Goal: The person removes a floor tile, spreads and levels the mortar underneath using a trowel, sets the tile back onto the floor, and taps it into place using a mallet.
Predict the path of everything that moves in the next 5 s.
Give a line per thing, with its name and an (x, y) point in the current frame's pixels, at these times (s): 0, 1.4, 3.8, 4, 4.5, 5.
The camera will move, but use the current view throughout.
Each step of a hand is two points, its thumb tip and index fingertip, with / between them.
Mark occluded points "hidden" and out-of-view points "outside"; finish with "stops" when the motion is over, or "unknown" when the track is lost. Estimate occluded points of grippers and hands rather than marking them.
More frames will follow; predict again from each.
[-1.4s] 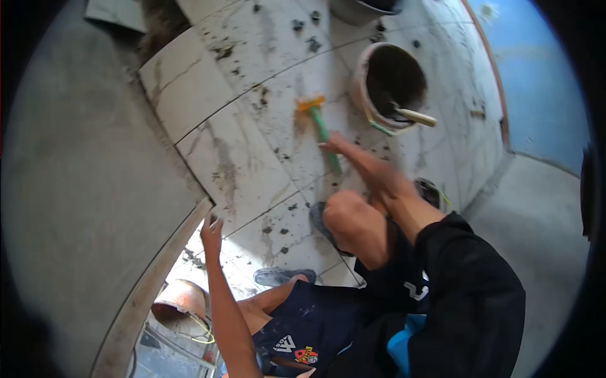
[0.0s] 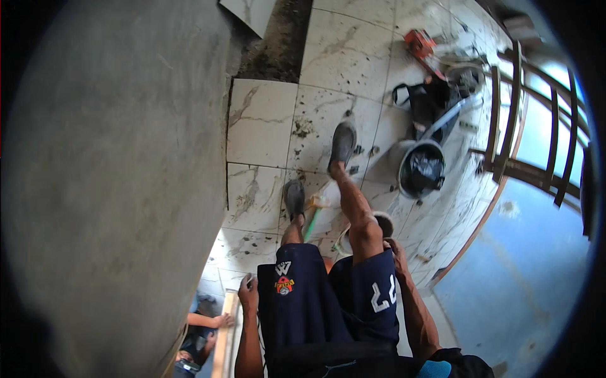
white marble-pattern floor tile: (260, 123) (260, 123) (281, 116) (273, 107) stops
left hand: (255, 279)/(249, 275) (264, 131)/(255, 133) (241, 110)/(238, 112) stops
right hand: (383, 243)/(383, 240) (286, 77)/(292, 78) (245, 58)/(245, 59) (243, 60)/(241, 60) (236, 62)/(233, 59) (237, 63)/(237, 59)

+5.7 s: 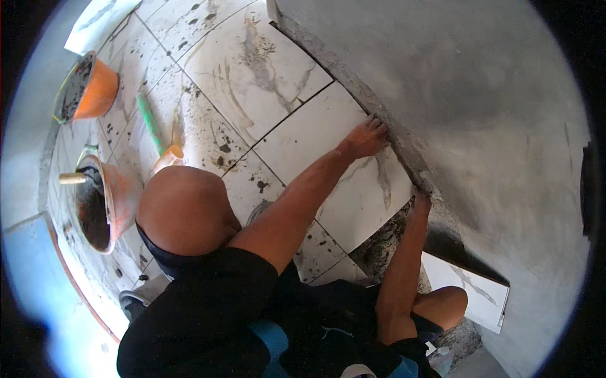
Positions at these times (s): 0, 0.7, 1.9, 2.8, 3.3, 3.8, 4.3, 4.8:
white marble-pattern floor tile: (341, 175) (336, 172) (339, 168) (334, 162) (332, 164) (365, 166) (404, 282) (424, 314)
left hand: (383, 145)/(380, 138) (382, 144)/(383, 135) (330, 129)/(333, 116) (336, 36)/(337, 15) (261, 112)/(248, 121) (298, 88)/(290, 100) (377, 265)/(344, 263) (420, 298)/(405, 297)
right hand: (415, 182)/(416, 183) (414, 187)/(413, 187) (355, 237)/(356, 240) (365, 226)/(357, 229) (388, 228)/(372, 233) (430, 234)/(419, 245) (441, 332)/(439, 329) (442, 337)/(435, 345)

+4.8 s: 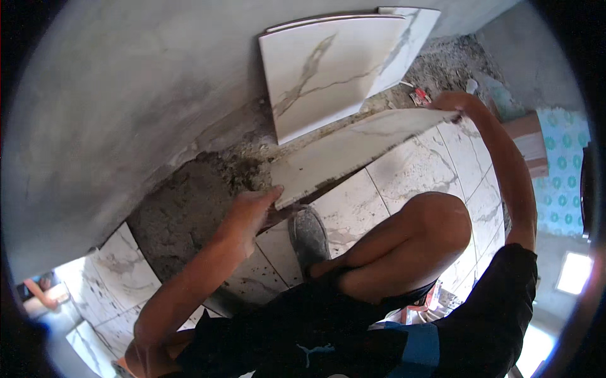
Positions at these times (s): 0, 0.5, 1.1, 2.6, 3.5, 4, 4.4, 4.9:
white marble-pattern floor tile: (352, 151) (350, 116) (334, 104) hidden hidden hidden hidden hidden
trowel with wooden handle: outside outside outside outside outside outside (106, 370) (155, 377)
left hand: (278, 188)/(284, 202) (262, 142)/(269, 147) (250, 111)/(260, 121) outside outside outside outside outside
right hand: (427, 104)/(438, 116) (409, 95)/(411, 100) (395, 69)/(400, 81) (173, 240)/(165, 237) outside outside (109, 368)/(100, 359) (142, 372)/(141, 377)

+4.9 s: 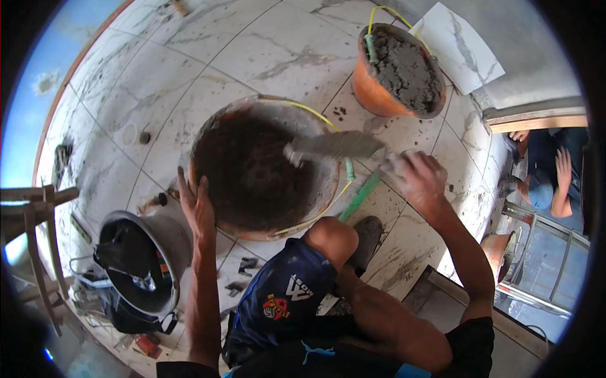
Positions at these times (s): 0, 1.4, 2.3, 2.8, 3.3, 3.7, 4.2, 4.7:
trowel with wooden handle: (365, 151) (431, 85) (465, 159) (378, 363) (338, 363) (338, 347) (324, 347) (331, 354)
left hand: (203, 177)/(182, 168) (382, 100)/(364, 91) (408, 233)/(405, 206) (416, 326)/(430, 288) unknown
right hand: (394, 170)/(398, 152) (427, 100)/(427, 88) (463, 177)/(463, 189) (375, 372)/(363, 376) (333, 362)/(332, 366) (321, 350)/(323, 350) (308, 346)/(309, 346) (326, 357)/(318, 353)

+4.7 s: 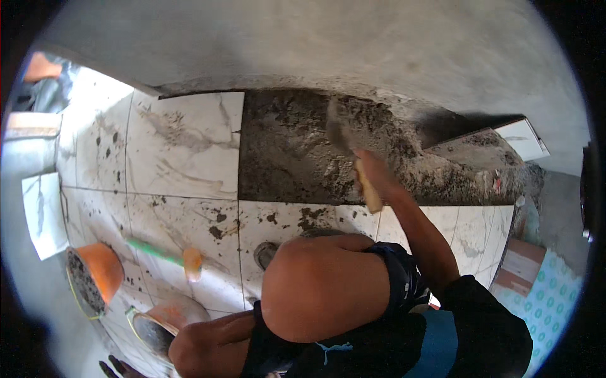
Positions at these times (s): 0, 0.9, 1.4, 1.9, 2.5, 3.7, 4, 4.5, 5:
trowel with wooden handle: (347, 146) (294, 105) (301, 115) (294, 143) (325, 132) (301, 160) (312, 136) (318, 134) (384, 147)
right hand: (357, 149)/(355, 164) (312, 117)/(313, 108) (310, 111)/(322, 124) (304, 150)/(315, 154) (340, 151)/(348, 145) (318, 162)/(326, 153) (327, 146)/(333, 131) (323, 154)/(328, 147) (392, 165)/(399, 160)

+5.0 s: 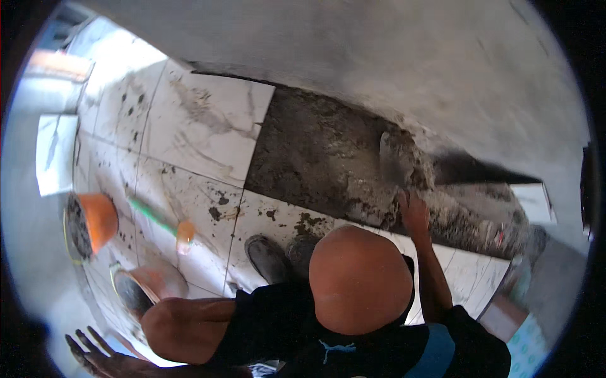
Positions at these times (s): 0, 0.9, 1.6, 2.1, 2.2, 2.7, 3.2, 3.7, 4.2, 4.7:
trowel with wooden handle: (396, 175) (75, 203) (64, 199) (348, 121) (402, 120) (374, 156) (411, 174) (396, 169) (355, 153) (390, 177)
right hand: (398, 195)/(407, 191) (73, 201)/(73, 185) (60, 198)/(68, 191) (378, 149)/(397, 154) (412, 156)/(425, 149) (380, 176)/(390, 176) (410, 192)/(418, 194) (388, 181)/(390, 180) (356, 184)/(361, 173) (388, 197)/(399, 191)

